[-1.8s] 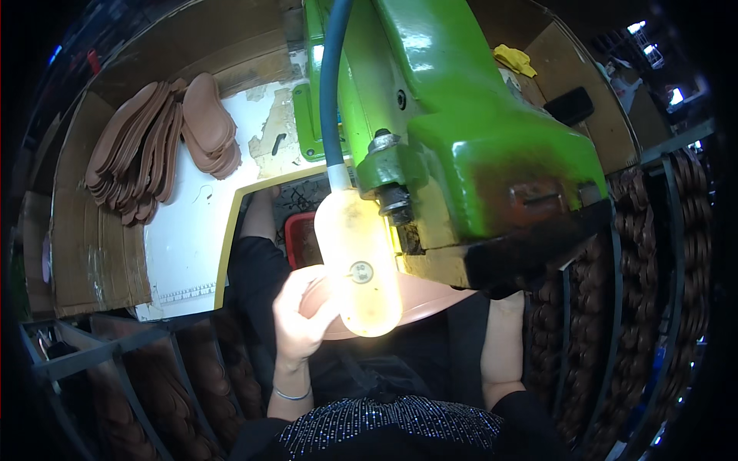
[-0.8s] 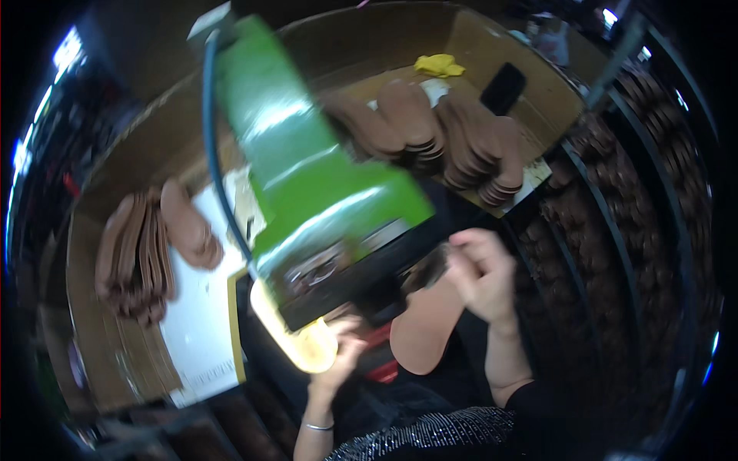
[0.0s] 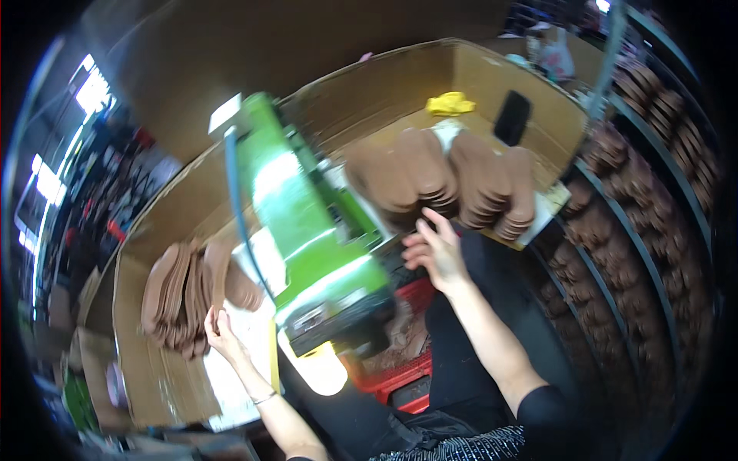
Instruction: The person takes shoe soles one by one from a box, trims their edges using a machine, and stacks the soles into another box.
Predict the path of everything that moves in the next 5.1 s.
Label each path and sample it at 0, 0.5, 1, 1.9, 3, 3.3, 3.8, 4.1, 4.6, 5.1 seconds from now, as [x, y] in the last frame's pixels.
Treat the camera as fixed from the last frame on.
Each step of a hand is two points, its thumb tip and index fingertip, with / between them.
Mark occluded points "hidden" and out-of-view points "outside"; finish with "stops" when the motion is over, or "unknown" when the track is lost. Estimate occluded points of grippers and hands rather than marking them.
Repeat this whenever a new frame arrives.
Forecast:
bunch of brown shoe soles: [216, 280] [362, 378] [420, 376] [404, 361] [440, 367] [419, 379] [447, 370] [420, 360] [379, 373] [393, 370]
left hand: [219, 313]/[214, 307] [340, 409]/[317, 359] [408, 344]/[406, 340] [374, 373]/[359, 358] [421, 352]/[410, 331] [410, 342]/[408, 339] [407, 374]/[391, 346] [392, 368]/[376, 345] [346, 396]/[344, 385] [391, 399]/[388, 381]
right hand: [423, 223]/[421, 215] [434, 351]/[428, 330] [441, 420]/[436, 394] [480, 331]/[477, 308] [470, 392]/[473, 362] [441, 425]/[435, 399] [515, 346]/[517, 330] [505, 300]/[505, 285] [466, 330]/[462, 291] [421, 333]/[413, 304]

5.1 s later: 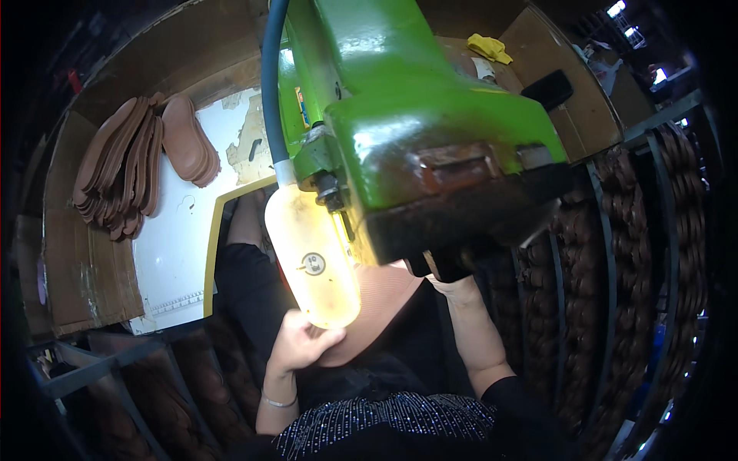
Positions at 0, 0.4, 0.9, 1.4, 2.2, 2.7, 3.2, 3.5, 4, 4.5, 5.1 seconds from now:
bunch of brown shoe soles: [376, 302] [376, 297] [377, 286] [366, 307] [425, 307] [396, 301] [417, 308] [423, 285] [406, 291] [315, 304] [377, 293]
left hand: [343, 332]/[340, 308] [333, 301]/[331, 281] [343, 283]/[335, 277] [334, 317]/[331, 312] [367, 288]/[362, 267] [367, 278]/[369, 276] [356, 294]/[346, 271] [366, 283]/[357, 265] [358, 293]/[344, 262] [255, 306]/[252, 292] [318, 277]/[302, 260]
right hand: [409, 260]/[406, 221] [442, 249]/[445, 221] [422, 251]/[423, 230] [388, 259]/[391, 239] [479, 323]/[483, 304] [418, 330]/[418, 314] [481, 291]/[483, 280] [497, 252]/[494, 239] [494, 197]/[490, 189] [397, 262]/[397, 244] [429, 253]/[431, 233]

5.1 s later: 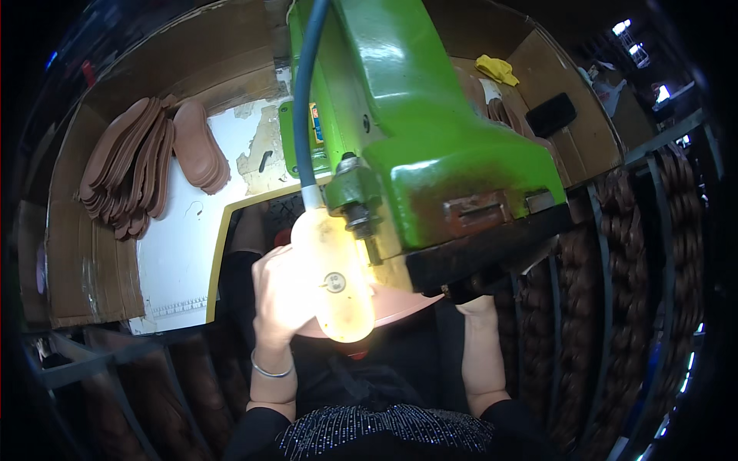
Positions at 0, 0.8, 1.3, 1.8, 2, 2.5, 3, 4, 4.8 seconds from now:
bunch of brown shoe soles: [385, 305] [379, 323] [535, 254] [476, 100] [470, 89] stops
bunch of brown shoe soles: [197, 144] [197, 144] [197, 144] [196, 145] [192, 208] [370, 304] [409, 329] [346, 319] [389, 328]
left hand: [330, 287]/[315, 270] [368, 328]/[354, 317] [213, 224]/[213, 210] [200, 175]/[183, 173] [181, 266]/[169, 255] [336, 325]/[322, 277] [396, 288]/[391, 280] [279, 336]/[278, 311] [360, 298]/[357, 285]
right hand: [436, 270]/[438, 250] [372, 289]/[409, 280] [533, 259]/[570, 217] [464, 141]/[491, 128] [413, 220]/[420, 206] [409, 323]/[410, 304] [414, 373]/[412, 346] [424, 277]/[425, 267] [403, 372]/[399, 353]

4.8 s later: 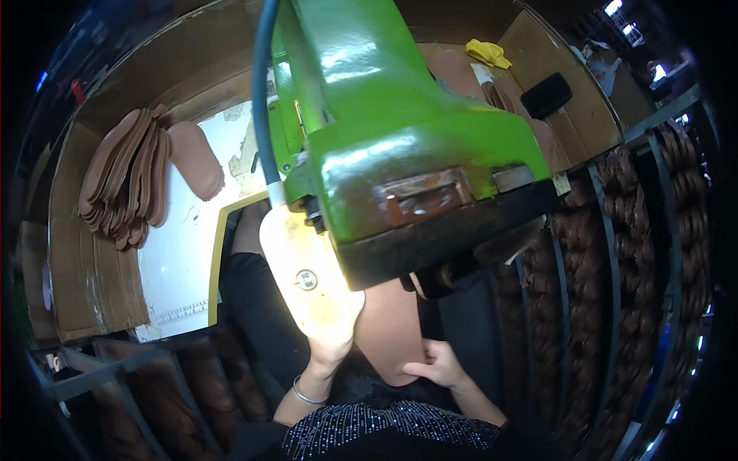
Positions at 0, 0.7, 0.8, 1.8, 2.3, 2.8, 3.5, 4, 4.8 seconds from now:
bunch of brown shoe soles: [387, 323] [409, 304] [397, 308] [389, 292] [359, 296] [409, 288] [404, 279] [315, 319] [348, 333]
left hand: [356, 293]/[353, 281] [363, 292]/[359, 284] [339, 295]/[334, 282] [323, 293]/[319, 282] [304, 311]/[294, 294] [358, 289]/[352, 271] [370, 291]/[332, 246] [298, 306]/[263, 300] [315, 309]/[304, 307]
right hand: [406, 367]/[401, 347] [497, 226]/[495, 218] [476, 219]/[473, 208] unknown

